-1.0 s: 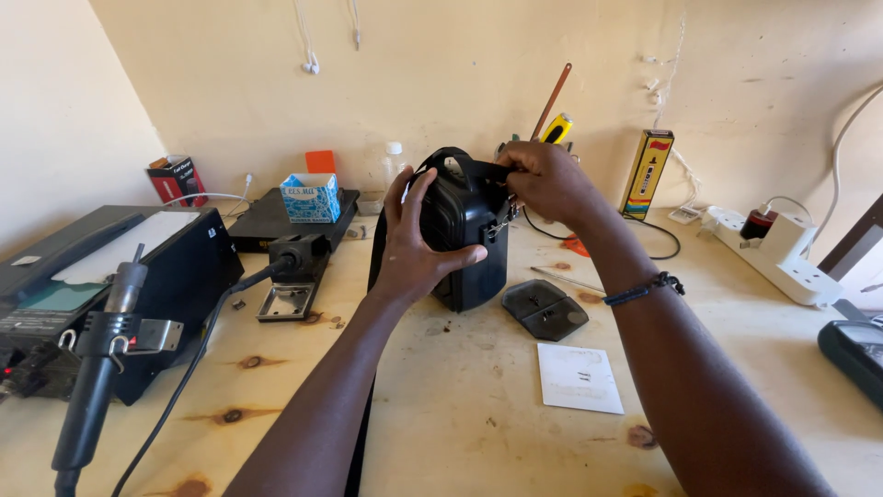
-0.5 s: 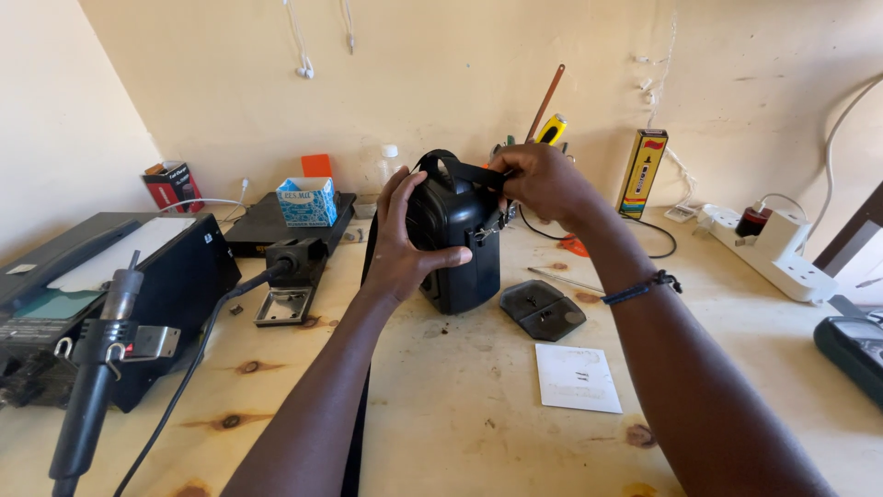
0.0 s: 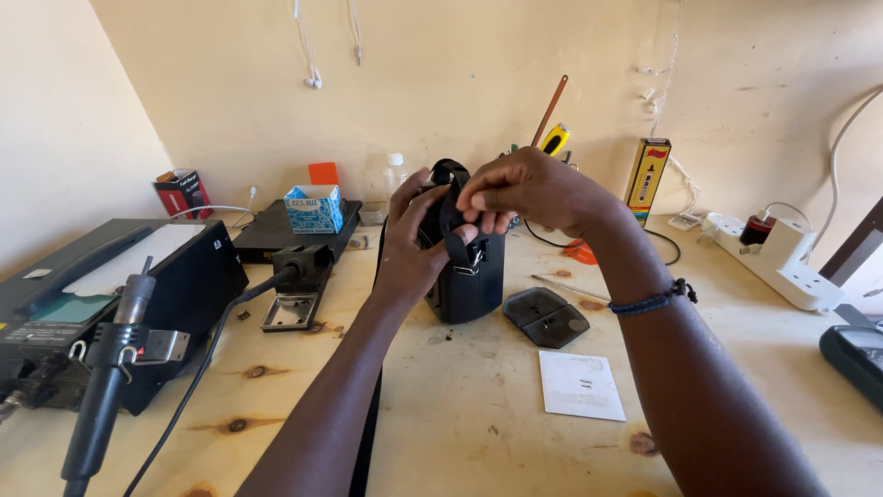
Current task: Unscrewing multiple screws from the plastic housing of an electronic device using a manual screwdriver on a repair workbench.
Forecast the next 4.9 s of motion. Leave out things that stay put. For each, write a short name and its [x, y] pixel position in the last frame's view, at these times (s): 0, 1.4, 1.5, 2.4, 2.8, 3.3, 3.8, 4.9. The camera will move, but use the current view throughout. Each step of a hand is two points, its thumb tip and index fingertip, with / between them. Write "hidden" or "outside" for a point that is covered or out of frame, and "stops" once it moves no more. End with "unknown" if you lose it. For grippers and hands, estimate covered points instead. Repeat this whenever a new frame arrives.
black shoulder strap with metal clips: [450, 215] [504, 144] [493, 158] [482, 188] [469, 202] [465, 168] [443, 204] [370, 225]
left hand: [473, 226]/[450, 186] [502, 157]/[488, 140] [495, 170]/[476, 149] [460, 177]/[464, 175] [452, 151]/[452, 167] [427, 184]/[425, 169] [346, 219]/[366, 222] [321, 176]/[330, 178]
right hand: [476, 204]/[458, 203] [528, 139]/[531, 127] [535, 133]/[538, 121] [516, 181]/[500, 164] [478, 179]/[471, 160] [492, 168]/[483, 158] [515, 159]/[507, 150] [495, 184]/[485, 171]

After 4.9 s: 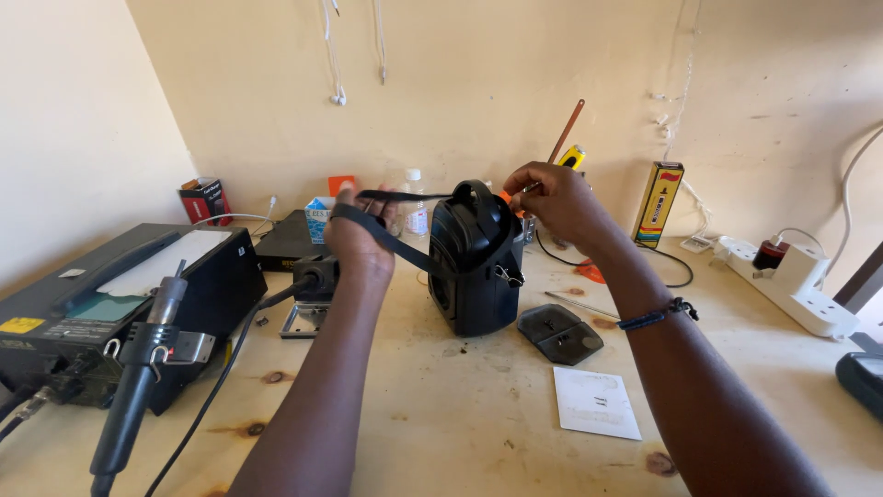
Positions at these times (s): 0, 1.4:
black shoulder strap with metal clips: [393, 237] [532, 168]
left hand: [349, 189]/[357, 191] [518, 178]/[544, 118]
right hand: [516, 202]/[506, 189] [552, 163]/[549, 140]

